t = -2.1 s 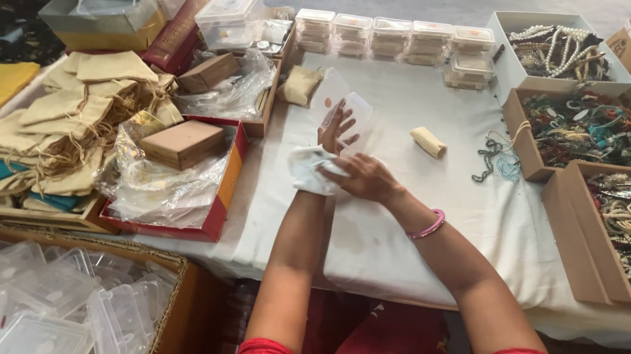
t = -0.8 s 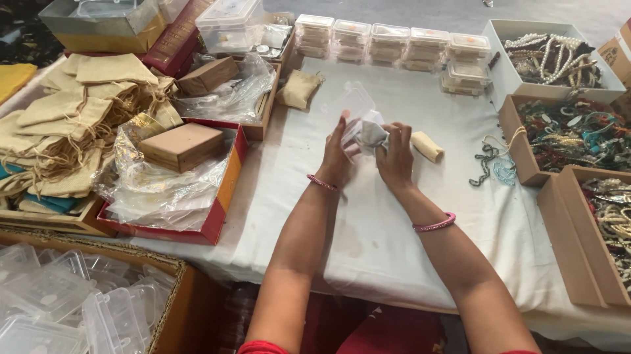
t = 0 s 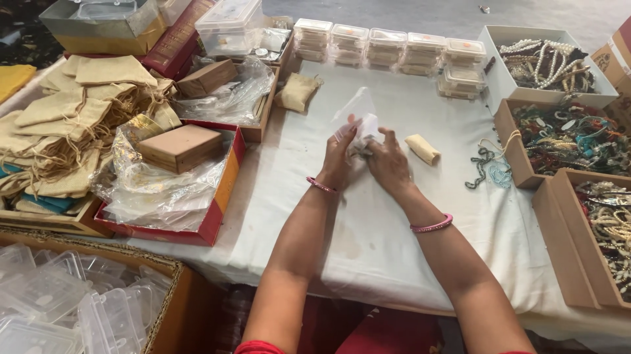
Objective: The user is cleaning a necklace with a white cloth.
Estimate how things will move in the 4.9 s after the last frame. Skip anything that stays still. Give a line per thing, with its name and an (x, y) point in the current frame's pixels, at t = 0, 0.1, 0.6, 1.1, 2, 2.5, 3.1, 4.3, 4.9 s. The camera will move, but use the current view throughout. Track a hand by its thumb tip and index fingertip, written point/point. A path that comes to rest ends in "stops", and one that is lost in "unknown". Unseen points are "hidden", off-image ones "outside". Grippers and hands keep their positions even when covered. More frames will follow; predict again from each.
white cloth: (363, 141) (363, 149) (372, 165) (459, 147) stops
clear plastic box with red sticker: (356, 118) (350, 118) (347, 116) (345, 119) (363, 150) (359, 153) (356, 154) (358, 155) (361, 157)
folded beige pouch: (422, 149) (422, 149) (422, 149) (409, 127) (402, 128) (373, 152) (366, 155) (362, 159) (362, 161)
left hand: (355, 127)/(366, 122) (352, 127)/(356, 115) (347, 125)/(344, 123) (337, 120)/(339, 123) (351, 136)/(346, 132) (367, 143)/(357, 134) (363, 157)/(359, 145) (360, 153)/(353, 150) (331, 126)/(328, 108)
right hand: (369, 154)/(366, 142) (366, 159)/(357, 149) (384, 135)/(379, 144) (403, 129)/(409, 119) (399, 127)/(411, 118) (365, 158)/(369, 144) (372, 158)/(366, 142) (372, 154)/(363, 154) (403, 130)/(398, 118)

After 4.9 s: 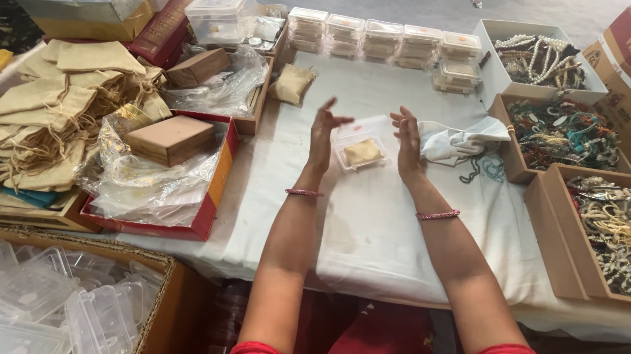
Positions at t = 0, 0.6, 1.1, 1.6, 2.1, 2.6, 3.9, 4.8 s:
white cloth: (459, 142) (459, 142) (459, 142) (459, 142) (459, 142) (444, 139) (390, 146) (390, 124)
clear plastic box with red sticker: (361, 148) (360, 135) (393, 91) (404, 69) (404, 63) (421, 63) stops
folded beige pouch: (362, 151) (358, 142) (390, 92) (402, 70) (401, 64) (421, 64) stops
left hand: (331, 116)/(328, 98) (357, 134)/(352, 117) (374, 166)/(367, 139) (371, 167)/(364, 141) (369, 166)/(363, 140) (366, 174)/(361, 150) (379, 178)/(383, 159) (354, 120)/(356, 119)
right hand: (404, 121)/(398, 108) (363, 148)/(358, 135) (381, 110)/(397, 87) (383, 92)/(409, 72) (386, 88)/(410, 64) (378, 148)/(380, 143) (386, 148)/(387, 142) (434, 107)/(428, 113)

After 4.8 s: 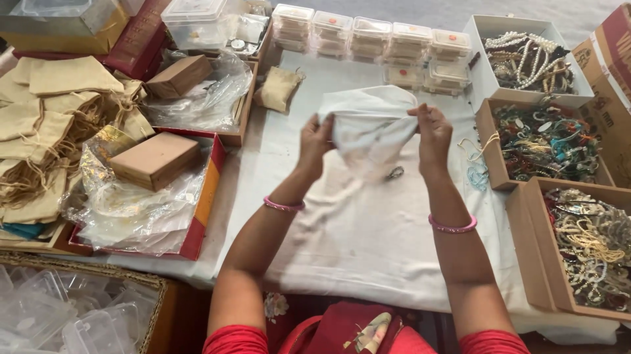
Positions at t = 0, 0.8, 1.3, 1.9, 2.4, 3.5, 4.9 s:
white cloth: (371, 126) (346, 156) (349, 154) (365, 154) (361, 189) (362, 180) (404, 115)
dark beaded necklace: (394, 174) (394, 174) (394, 174) hidden hidden hidden (361, 170)
left hand: (336, 118)/(339, 115) (312, 137)/(309, 119) (321, 124)/(321, 109) (325, 136)/(313, 79) (319, 134)/(320, 133) (349, 178)/(365, 150) (329, 163)/(331, 162)
right hand: (416, 107)/(411, 111) (378, 157)/(384, 159) (378, 133)/(374, 136) (416, 130)/(415, 108) (415, 144)/(407, 139) (389, 168)/(393, 157) (406, 143)/(402, 123)

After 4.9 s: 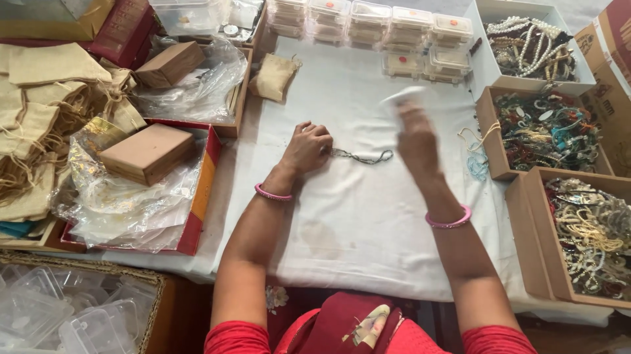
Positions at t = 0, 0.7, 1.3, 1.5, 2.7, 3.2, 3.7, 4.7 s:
white cloth: (404, 98) (417, 111) (450, 128) (449, 127) (369, 128) (433, 109) (435, 133) (419, 130)
dark beaded necklace: (361, 156) (365, 149) (382, 148) (371, 149) (333, 141) (361, 138) stops
left hand: (327, 150)/(329, 148) (337, 153)/(331, 150) (353, 151)/(352, 143) (388, 142)/(399, 135) (318, 138)/(320, 126) (326, 143)/(327, 140) (323, 141)/(324, 141) (322, 140)/(320, 133)
right hand: (406, 128)/(403, 106) (412, 123)/(411, 107) (430, 129)/(428, 124) (429, 128)/(427, 121) (375, 138)/(362, 124) (427, 121)/(422, 112) (424, 137)/(414, 130) (404, 136)/(393, 125)

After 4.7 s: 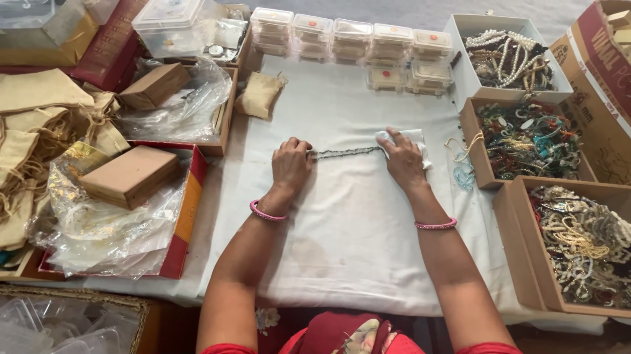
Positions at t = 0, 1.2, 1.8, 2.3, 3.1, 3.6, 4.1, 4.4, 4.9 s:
white cloth: (404, 144) (407, 147) (368, 151) (400, 126) (351, 146) (408, 142) (351, 146) (398, 141) (346, 143)
dark beaded necklace: (345, 152) (352, 156) (331, 156) (354, 154) (359, 152) (352, 152) (376, 149) (348, 152) (375, 148)
left hand: (311, 155)/(309, 148) (319, 162)/(314, 155) (319, 161)/(314, 160) (323, 161)/(319, 160) (321, 161)/(320, 160) (322, 160)/(319, 162) (322, 163)/(324, 160) stops
right hand: (390, 149)/(379, 139) (386, 152)/(388, 147) (347, 168)/(341, 152) (395, 148)/(389, 128) (347, 173)/(340, 148) (375, 153)/(385, 141) (328, 183)/(332, 154) (369, 158)/(378, 145) (328, 180)/(332, 154)

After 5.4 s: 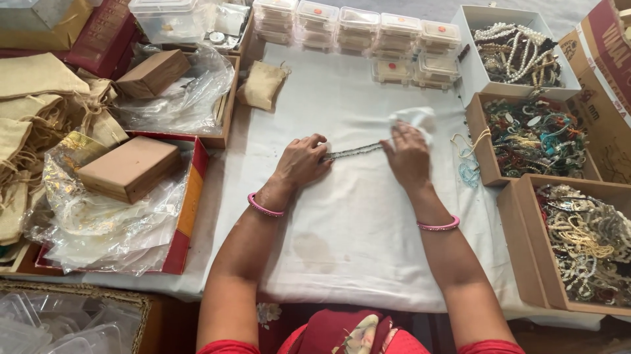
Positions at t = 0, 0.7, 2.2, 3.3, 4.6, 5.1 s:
white cloth: (413, 124) (384, 122) (376, 132) (359, 141) (366, 138) (377, 129)
dark beaded necklace: (354, 150) (349, 147) (343, 152) (342, 155) (338, 151) (342, 147)
left hand: (330, 161)/(322, 155) (327, 153)/(324, 146) (325, 154)/(315, 154) (332, 164)/(332, 157) (319, 146)/(313, 141) (327, 153)/(321, 146)
right hand: (380, 141)/(394, 127) (362, 153)/(370, 132) (361, 158)/(362, 144) (345, 171)/(348, 157) (350, 167)/(354, 152) (356, 156)/(363, 136)

